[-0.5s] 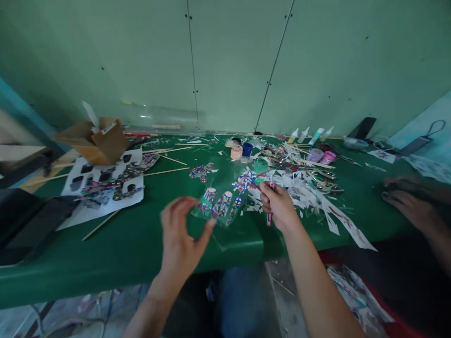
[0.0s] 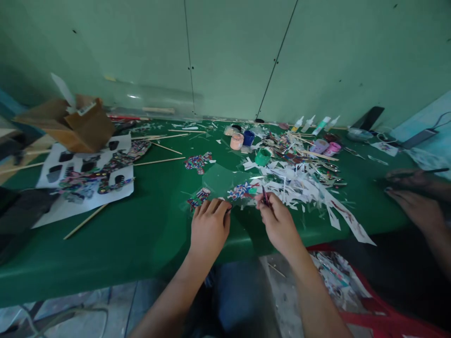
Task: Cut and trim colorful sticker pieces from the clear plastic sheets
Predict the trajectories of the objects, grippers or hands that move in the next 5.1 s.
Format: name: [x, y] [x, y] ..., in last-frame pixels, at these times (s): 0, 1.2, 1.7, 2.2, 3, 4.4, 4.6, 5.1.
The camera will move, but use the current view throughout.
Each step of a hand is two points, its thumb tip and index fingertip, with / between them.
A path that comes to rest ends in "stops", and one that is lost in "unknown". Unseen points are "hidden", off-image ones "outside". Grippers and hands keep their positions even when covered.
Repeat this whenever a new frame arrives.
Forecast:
clear plastic sheet with colorful stickers: [218, 191] [220, 193] [219, 193] [219, 192] [222, 191] [224, 192] [222, 194] [228, 206]
left hand: [227, 211]/[229, 209] [227, 211]/[228, 218] [226, 210]/[227, 217] [225, 210]/[226, 216] [222, 211]/[222, 215] [212, 195]/[211, 193] [221, 188]/[224, 189] [236, 206]/[237, 206]

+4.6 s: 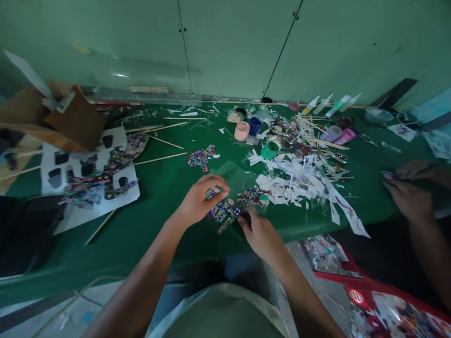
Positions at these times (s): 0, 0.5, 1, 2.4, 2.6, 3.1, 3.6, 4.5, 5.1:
clear plastic sheet with colorful stickers: [230, 201] [234, 208] [234, 209] [235, 208] [235, 208] [236, 207] [233, 206] [222, 195] [212, 192]
red craft knife: [242, 217] [243, 225] [243, 226] [235, 233] [236, 234] [237, 233] [236, 233] [234, 231] [235, 196]
left hand: [229, 196]/[231, 195] [242, 208]/[244, 208] [240, 209]/[242, 209] [242, 210]/[241, 203] [242, 209]/[242, 202] [243, 212]/[241, 209] [242, 210]/[238, 209] [217, 169]/[216, 178] [160, 151]/[171, 151]
right hand: [241, 218]/[239, 216] [241, 225]/[239, 219] [239, 226]/[236, 221] [233, 231]/[229, 226] [233, 232]/[230, 226] [234, 231]/[231, 224] [234, 231]/[228, 225] [233, 234]/[231, 227] [229, 199]/[230, 202]

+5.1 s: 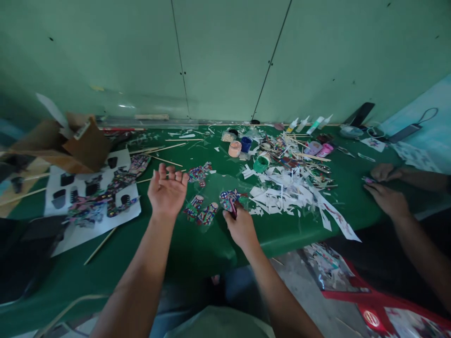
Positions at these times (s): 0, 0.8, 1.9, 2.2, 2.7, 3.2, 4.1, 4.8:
clear plastic sheet with colorful stickers: [210, 205] [220, 210] [200, 173] stops
red craft knife: [233, 208] [238, 212] [237, 172] [237, 161] [233, 168] [235, 173] [236, 173] [242, 164]
narrow colorful sticker with blue round end: hidden [229, 201] [224, 170] [225, 173] [218, 164] [221, 167] [222, 168] [227, 172]
left hand: [165, 169]/[174, 168] [210, 189]/[206, 191] [226, 168]/[225, 173] [229, 170]/[229, 177] [218, 161]/[221, 169] [222, 163]/[220, 172] [222, 164]/[222, 174] [230, 176]/[227, 171]
right hand: [227, 211]/[227, 214] [228, 213]/[233, 222] unknown

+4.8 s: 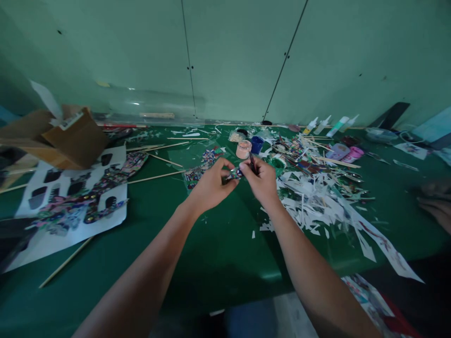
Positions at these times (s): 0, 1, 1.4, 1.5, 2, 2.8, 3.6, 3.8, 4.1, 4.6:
red craft knife: [253, 164] [241, 173] [238, 174] [237, 173] [238, 173] [236, 174] [247, 172] [255, 166] [257, 162] [244, 176]
narrow colorful sticker with blue round end: [233, 174] [215, 156] [215, 156] [215, 156] [218, 157] [221, 158] [235, 167] [236, 173] [237, 182] [225, 178]
left hand: [237, 178]/[233, 172] [230, 163]/[232, 176] [231, 164]/[231, 178] [231, 166]/[231, 179] [233, 167]/[229, 181] [232, 170]/[227, 183] [240, 181]/[231, 193] [237, 188]/[228, 200] [240, 177]/[234, 189] [227, 162]/[226, 178]
right hand: [241, 164]/[241, 169] [238, 174]/[232, 168] [236, 173]/[230, 170] [235, 174]/[231, 170] [235, 174]/[231, 171] [236, 177]/[230, 169] [241, 167]/[234, 165] [247, 160]/[240, 167] [243, 161]/[244, 170] [234, 175]/[227, 165]

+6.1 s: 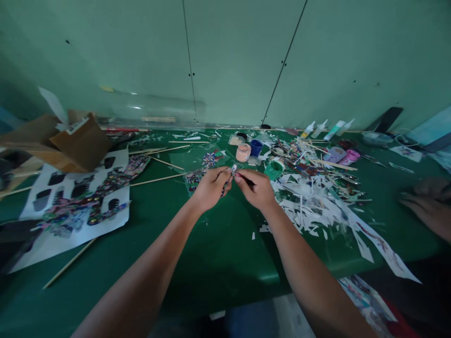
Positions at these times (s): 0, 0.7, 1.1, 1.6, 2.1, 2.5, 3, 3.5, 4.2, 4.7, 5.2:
red craft knife: [247, 180] [252, 176] [249, 177] [239, 176] [238, 175] [240, 176] [239, 176] [239, 176] [237, 176] [248, 172] [249, 167]
narrow colorful sticker with blue round end: [229, 177] [233, 173] [234, 171] [232, 174] [232, 171] [232, 172] [231, 171] [232, 171] [231, 172] [233, 176] [219, 164]
left hand: [232, 170]/[229, 182] [236, 172]/[234, 181] [235, 169]/[236, 179] [231, 168]/[233, 176] [233, 169]/[233, 179] [232, 169]/[232, 180] [232, 169]/[232, 181] [231, 168]/[231, 179] [231, 170]/[230, 181] [238, 177]/[236, 187] [223, 162]/[220, 163]
right hand: [236, 178]/[230, 175] [243, 173]/[237, 173] [241, 174]/[238, 179] [236, 177]/[232, 177] [235, 175]/[233, 178] [235, 177]/[234, 182] [235, 177]/[234, 182] [235, 176]/[233, 180] [235, 177]/[233, 181] [243, 166]/[238, 175] [238, 169]/[241, 176]

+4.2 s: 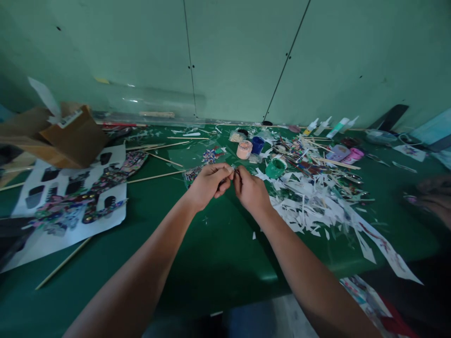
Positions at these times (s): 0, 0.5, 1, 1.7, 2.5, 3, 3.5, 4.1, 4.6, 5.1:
red craft knife: [237, 174] [250, 170] [250, 165] [252, 168] [242, 187] [239, 188] [248, 164] [257, 162] [243, 165] [245, 173]
narrow colorful sticker with blue round end: [232, 170] [233, 174] [220, 161] [218, 155] [220, 160] [222, 162] [225, 165] [244, 164] [227, 148] [228, 150]
left hand: [232, 168]/[231, 179] [239, 175]/[237, 186] [224, 159]/[220, 160] [229, 157]/[226, 169] [237, 166]/[228, 180] [236, 169]/[225, 181] [240, 176]/[229, 189] [243, 172]/[239, 187] [235, 161]/[230, 171] [236, 162]/[233, 176]
right hand: [235, 175]/[234, 179] [244, 164]/[239, 173] [239, 166]/[242, 174] [240, 166]/[240, 173] [239, 170]/[236, 188] [238, 177]/[241, 196] [245, 165]/[240, 172] [248, 161]/[251, 170] [249, 166]/[237, 169] [239, 174]/[230, 165]

